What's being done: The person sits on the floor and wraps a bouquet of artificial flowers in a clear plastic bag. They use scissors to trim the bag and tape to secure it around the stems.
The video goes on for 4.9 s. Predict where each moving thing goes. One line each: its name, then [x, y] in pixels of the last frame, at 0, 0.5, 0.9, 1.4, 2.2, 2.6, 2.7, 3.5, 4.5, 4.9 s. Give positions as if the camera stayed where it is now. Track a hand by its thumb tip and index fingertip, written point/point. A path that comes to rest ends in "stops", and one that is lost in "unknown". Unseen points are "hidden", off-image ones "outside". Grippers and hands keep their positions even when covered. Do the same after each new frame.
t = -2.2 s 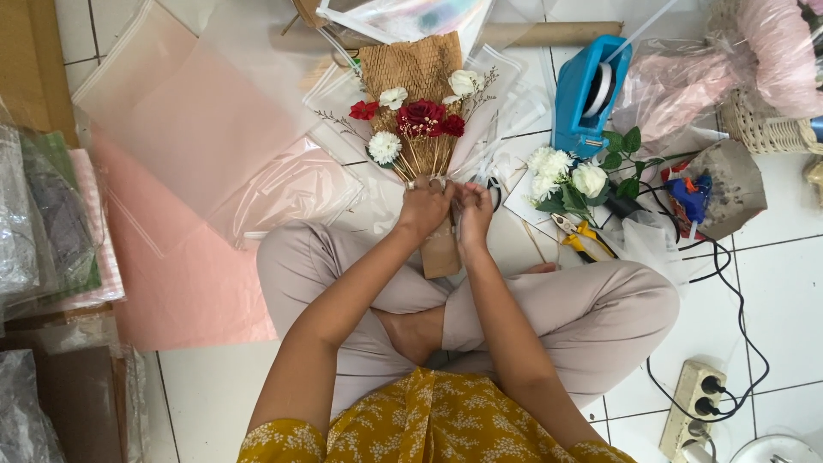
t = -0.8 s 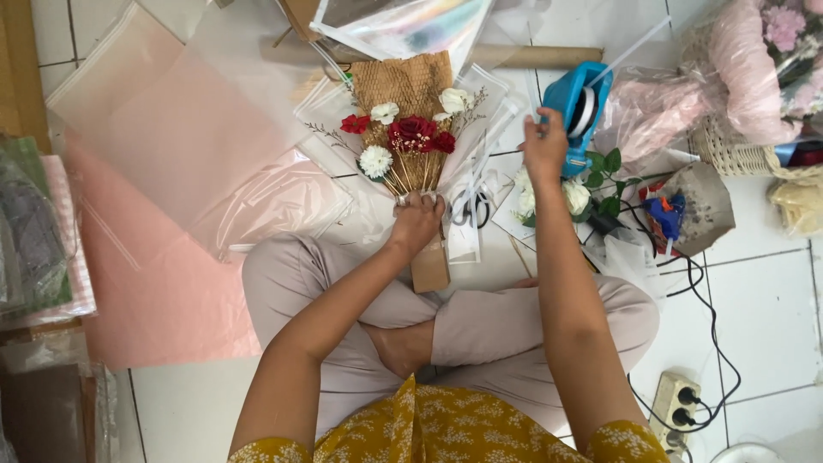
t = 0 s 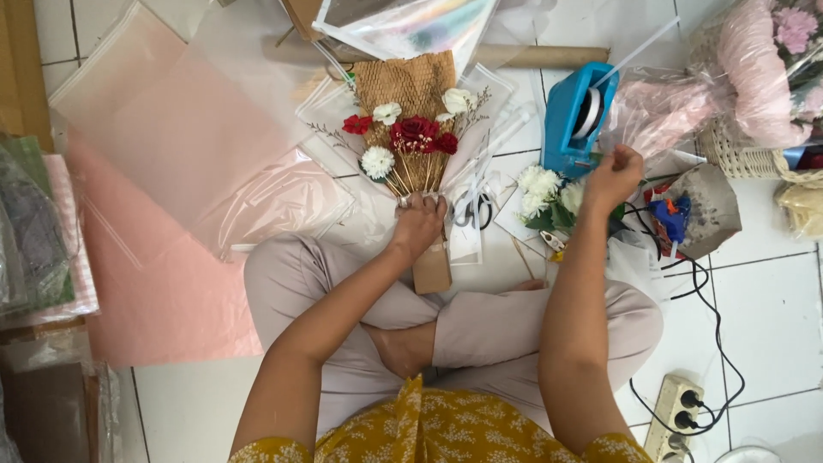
strip of clear tape: hidden hidden [579, 169] [581, 178] [578, 183] [435, 198] [422, 196] [434, 198] stops
left hand: [428, 217]/[437, 200] [436, 220]/[437, 200] [444, 223]/[438, 200] [442, 224]/[438, 202] [435, 224]/[437, 200] [432, 221]/[437, 203] [435, 223]/[435, 204] [439, 223]/[438, 203] stops
right hand: [604, 154]/[610, 145] [587, 151]/[610, 140] [578, 179]/[577, 184] [576, 192]/[581, 181] [572, 182]/[574, 182] [436, 197]/[439, 190] [424, 197]/[429, 192] [446, 195]/[447, 195] [447, 196]/[445, 192] [443, 195]/[441, 191]

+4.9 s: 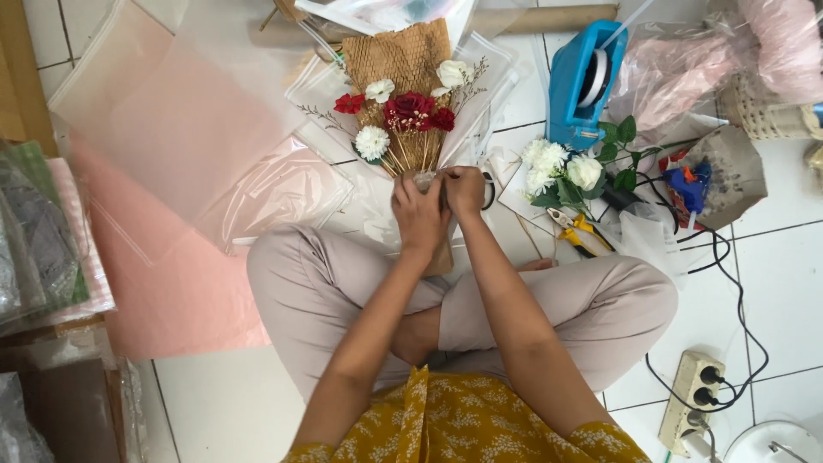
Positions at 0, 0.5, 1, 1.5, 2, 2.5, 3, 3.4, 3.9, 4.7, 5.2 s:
bouquet of red and white artificial flowers in wrapping: [411, 129] [409, 123] [421, 124] [405, 127] [363, 137] [356, 138] [355, 142] [355, 141] [356, 141] [360, 141] [363, 141]
strip of clear tape: [436, 176] [435, 180] [446, 191] [436, 191] [418, 202] [412, 203] [418, 205] stops
left hand: [445, 206]/[439, 175] [440, 207]/[441, 183] [439, 216]/[454, 199] [428, 224]/[438, 199] [414, 224]/[413, 207] [414, 226]/[409, 205] [412, 229]/[408, 208] [412, 230]/[413, 209] [412, 230]/[416, 208] [415, 232]/[419, 211] [417, 231]/[422, 210]
right hand: [445, 175]/[442, 172] [444, 177]/[443, 173] [451, 184]/[462, 175] [437, 187]/[443, 182] [417, 199]/[416, 194] [414, 199]/[411, 195] [415, 202]/[411, 198] [421, 203]/[412, 199] [420, 202]/[417, 185] [426, 199]/[421, 182] [426, 200]/[420, 190]

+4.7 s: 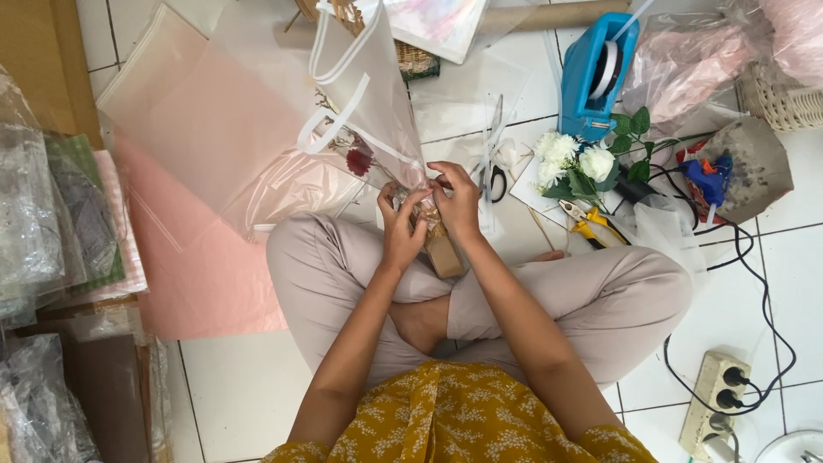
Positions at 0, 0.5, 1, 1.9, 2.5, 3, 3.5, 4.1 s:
bouquet of red and white artificial flowers in wrapping: [372, 126] [375, 126] [407, 118] [434, 101] stops
left hand: [424, 215]/[428, 193] [426, 213]/[431, 192] [444, 199]/[434, 181] [426, 169]/[425, 154] [424, 161]/[425, 156] [425, 160]/[424, 157] [424, 158]/[423, 158] [424, 159]/[431, 156]
right hand: [435, 183]/[430, 165] [435, 185]/[430, 176] [441, 185]/[452, 170] [501, 169]/[507, 159] [536, 160]/[536, 167] [540, 150]/[538, 154] [539, 158]/[537, 159] [621, 101]/[628, 91]

